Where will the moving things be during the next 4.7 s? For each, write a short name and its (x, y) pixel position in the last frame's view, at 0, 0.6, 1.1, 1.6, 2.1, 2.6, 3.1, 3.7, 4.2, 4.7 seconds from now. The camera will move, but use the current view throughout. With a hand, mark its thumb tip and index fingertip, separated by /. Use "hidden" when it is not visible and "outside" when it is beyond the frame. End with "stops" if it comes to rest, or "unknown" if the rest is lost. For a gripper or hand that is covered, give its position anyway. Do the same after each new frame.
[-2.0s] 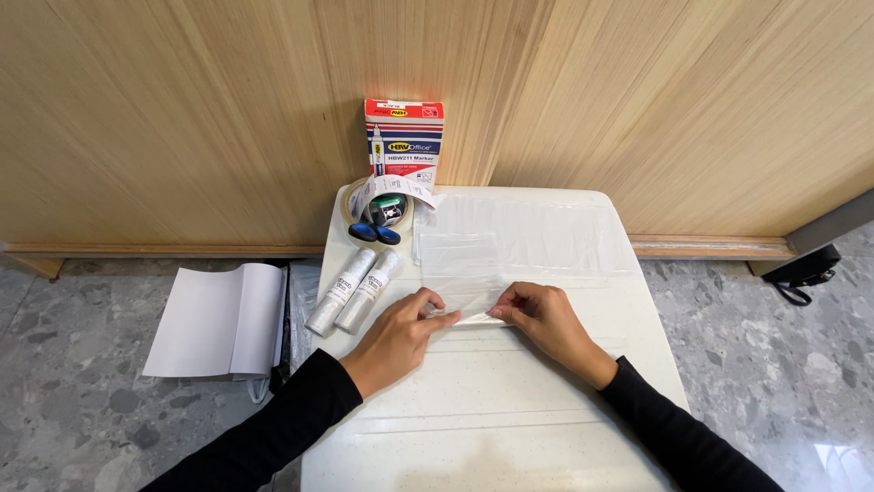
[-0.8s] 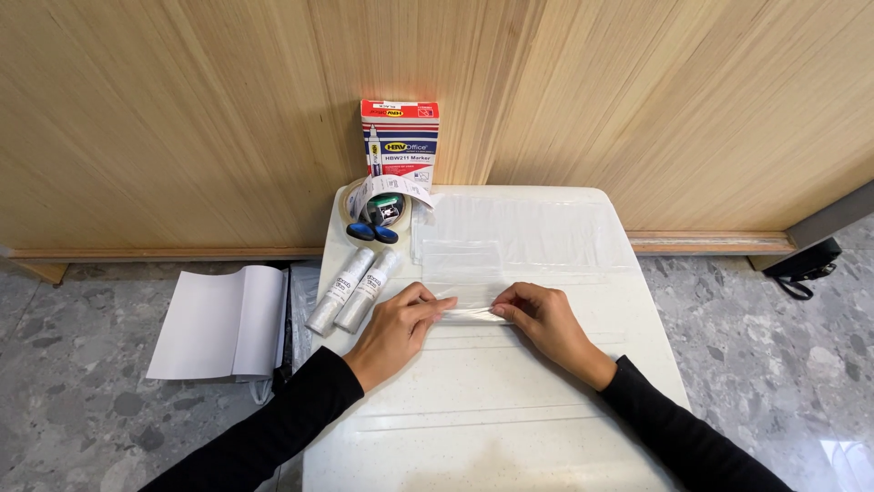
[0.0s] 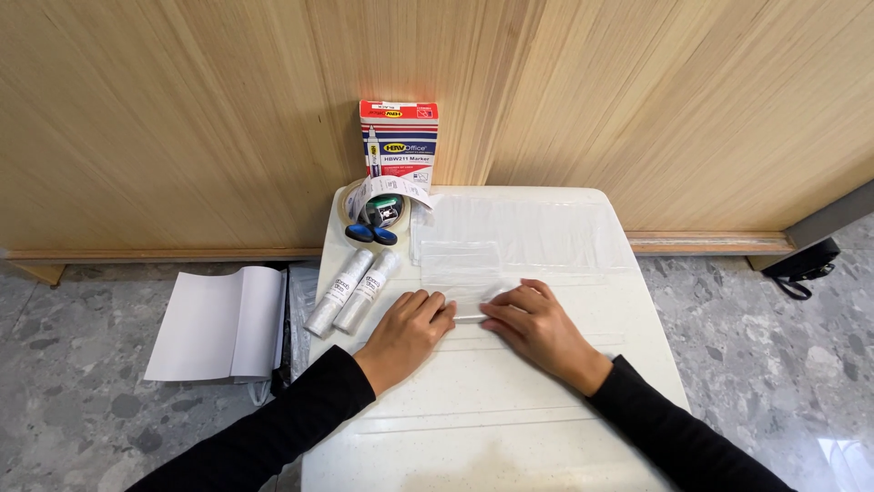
left hand: (455, 314)/(452, 311) (436, 316)/(455, 307) (440, 324)/(455, 309) (453, 319)/(455, 310) (442, 317)/(461, 301) (455, 322)/(460, 306) (455, 315)/(451, 303) (432, 316)/(462, 309) (460, 317)/(461, 310) (443, 316)/(453, 306)
right hand: (485, 324)/(486, 312) (487, 321)/(490, 312) (492, 308)/(495, 307) (490, 319)/(487, 310) (499, 317)/(501, 313) (498, 303)/(497, 293) (487, 313)/(489, 307) (491, 310)/(493, 310) (473, 322)/(473, 315) (484, 314)/(484, 303)

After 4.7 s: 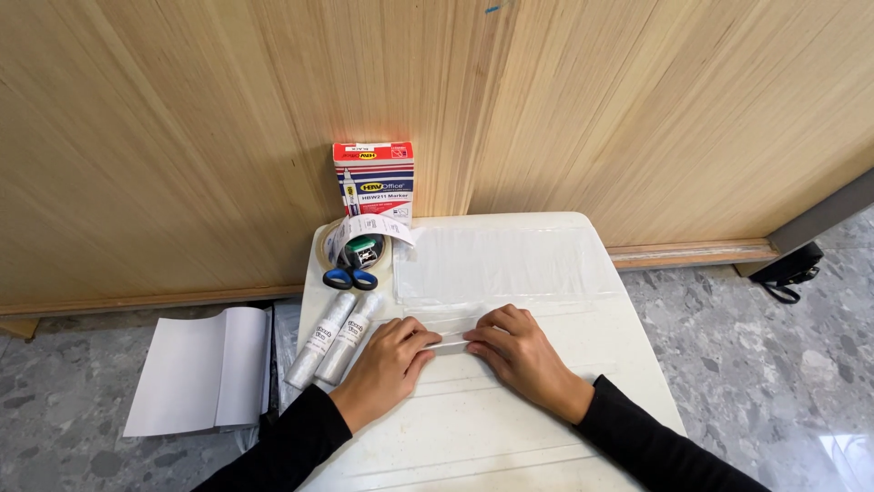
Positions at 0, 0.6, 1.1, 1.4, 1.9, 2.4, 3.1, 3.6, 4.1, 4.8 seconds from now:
left hand: (427, 354)/(438, 343) (427, 356)/(445, 336) (426, 348)/(441, 327) (426, 348)/(443, 331) (418, 348)/(452, 331) (441, 351)/(446, 332) (429, 347)/(445, 330) (417, 353)/(456, 336) (443, 358)/(450, 338) (449, 332)/(448, 330)
right hand: (468, 351)/(467, 339) (472, 330)/(471, 327) (477, 344)/(474, 330) (464, 347)/(463, 334) (467, 329)/(474, 330) (457, 348)/(454, 336) (490, 344)/(485, 328) (475, 346)/(481, 339) (475, 345)/(470, 336) (478, 332)/(460, 313)

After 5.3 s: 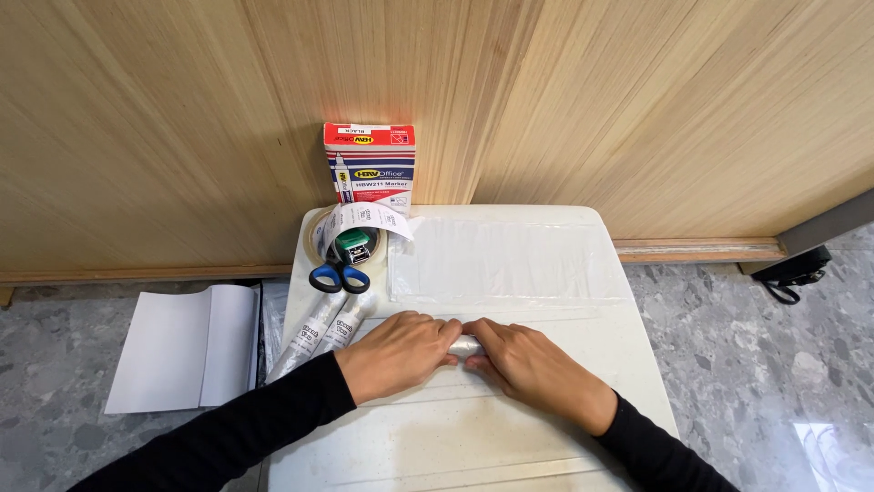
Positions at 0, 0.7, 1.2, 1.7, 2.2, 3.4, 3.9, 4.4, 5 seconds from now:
rolled translucent plastic bag: (463, 344) (466, 349) (492, 334) hidden hidden (498, 324) (514, 347) (471, 317) (477, 341)
left hand: (454, 361)/(439, 344) (453, 350)/(450, 343) (488, 339)/(486, 331) (532, 348)/(556, 327) (533, 363)/(550, 336) (487, 331)/(481, 316) (494, 327)/(485, 334) (461, 325)/(451, 291) (479, 345)/(486, 330)
right hand: (465, 362)/(471, 338) (474, 368)/(477, 362) (477, 353)/(468, 340) (481, 348)/(487, 345) (478, 347)/(486, 348) (510, 336)/(500, 320) (517, 342)/(504, 349) (482, 335)/(483, 311) (475, 343)/(466, 332)

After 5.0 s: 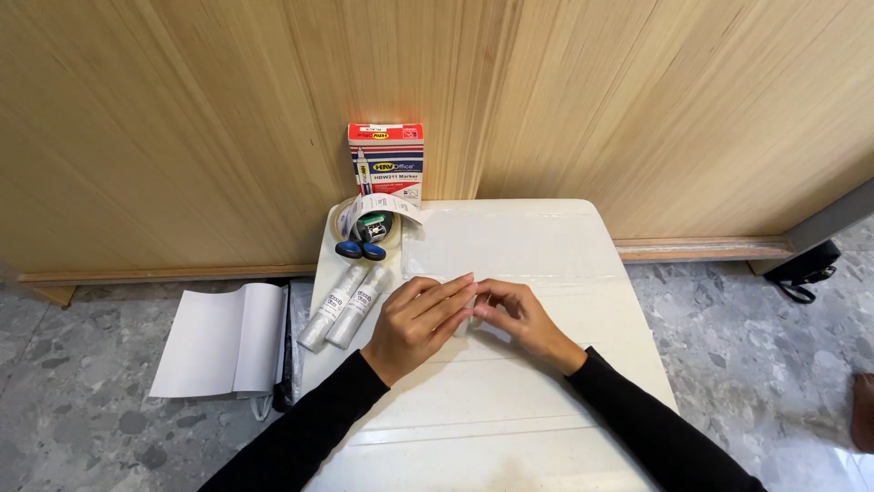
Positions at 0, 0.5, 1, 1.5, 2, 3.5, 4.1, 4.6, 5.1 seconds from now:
rolled translucent plastic bag: (470, 309) (470, 310) (461, 319) (453, 327) (446, 375) (466, 326) (474, 307) stops
left hand: (469, 306)/(475, 291) (470, 305)/(478, 291) (470, 302)/(476, 291) (453, 295)/(460, 286) (450, 305)/(451, 284) (456, 340)/(460, 321) (467, 308)/(471, 298) (460, 307)/(472, 303) (456, 300)/(465, 294)
right hand: (470, 313)/(462, 305) (464, 304)/(465, 312) (461, 303)/(462, 309) (457, 322)/(457, 305) (449, 326)/(446, 317) (472, 339)/(470, 320) (478, 308)/(479, 296) (482, 310)/(479, 300) (475, 323)/(475, 305)

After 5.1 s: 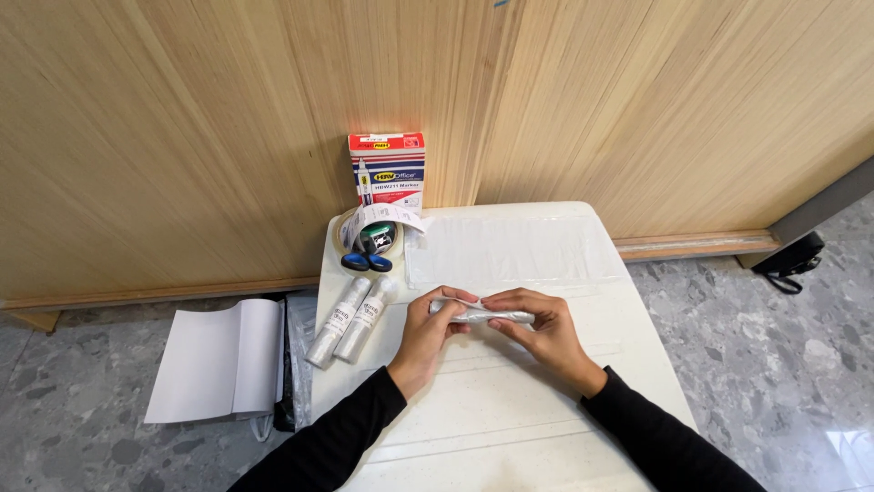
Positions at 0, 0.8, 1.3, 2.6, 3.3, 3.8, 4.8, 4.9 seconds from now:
rolled translucent plastic bag: (481, 313) (482, 304) (480, 309) (617, 238) (572, 316) (564, 314) (569, 127) (556, 130)
long folded translucent plastic bag: (512, 250) (512, 250) (512, 250) (519, 259) (505, 269) (491, 298) (530, 303) (525, 308)
left hand: (466, 306)/(474, 299) (475, 303)/(471, 296) (473, 306)/(468, 298) (453, 309)/(448, 297) (438, 330)/(434, 311) (437, 346)/(452, 335) (492, 390)/(465, 334) (493, 384)/(467, 319)
right hand: (487, 328)/(486, 310) (487, 323)/(486, 295) (491, 322)/(488, 304) (615, 246)/(618, 246) (578, 317)/(571, 324) (575, 323)/(555, 315) (574, 134)/(570, 142) (561, 139)/(556, 144)

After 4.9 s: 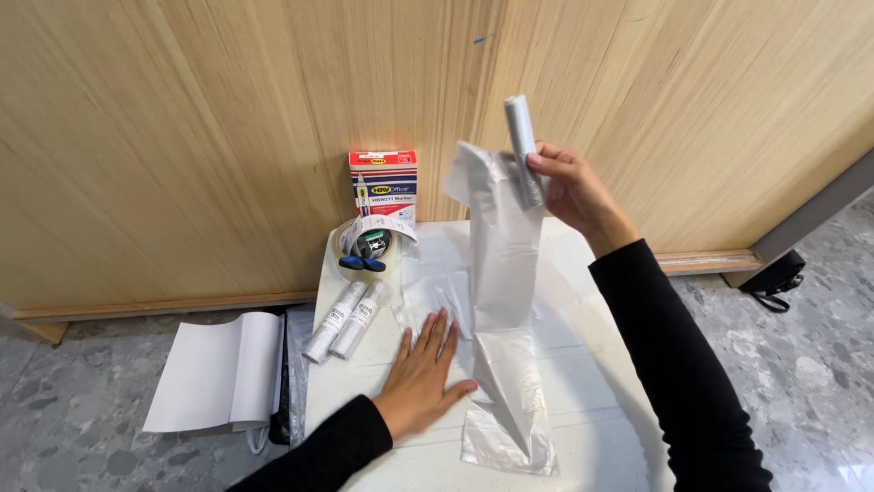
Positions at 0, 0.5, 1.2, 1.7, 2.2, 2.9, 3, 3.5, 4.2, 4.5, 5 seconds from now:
rolled translucent plastic bag: (524, 150) (497, 95) (495, 90) (479, 67) (465, 149) (478, 336) (478, 336) (474, 340) (478, 353) (480, 351) (487, 347)
long folded translucent plastic bag: (504, 309) (478, 252) (482, 253) (463, 234) (448, 246) (473, 253) (471, 252) (469, 252) (468, 252) (469, 249) (468, 261)
left hand: (475, 381)/(453, 322) (442, 304)/(449, 265) (459, 356)/(442, 286) (485, 374)/(488, 322) (464, 352)/(485, 323) (480, 321)/(493, 288) (480, 318)/(495, 284) (481, 313)/(492, 279) (480, 309)/(491, 276) (479, 309)/(492, 275) (489, 358)/(475, 354)
right hand: (530, 158)/(526, 163) (502, 115)/(500, 117) (502, 105)/(498, 107) (484, 81)/(484, 88) (474, 160)/(477, 148) (494, 343)/(495, 333) (491, 346)/(488, 330) (483, 340)/(481, 333) (487, 354)/(486, 345) stops

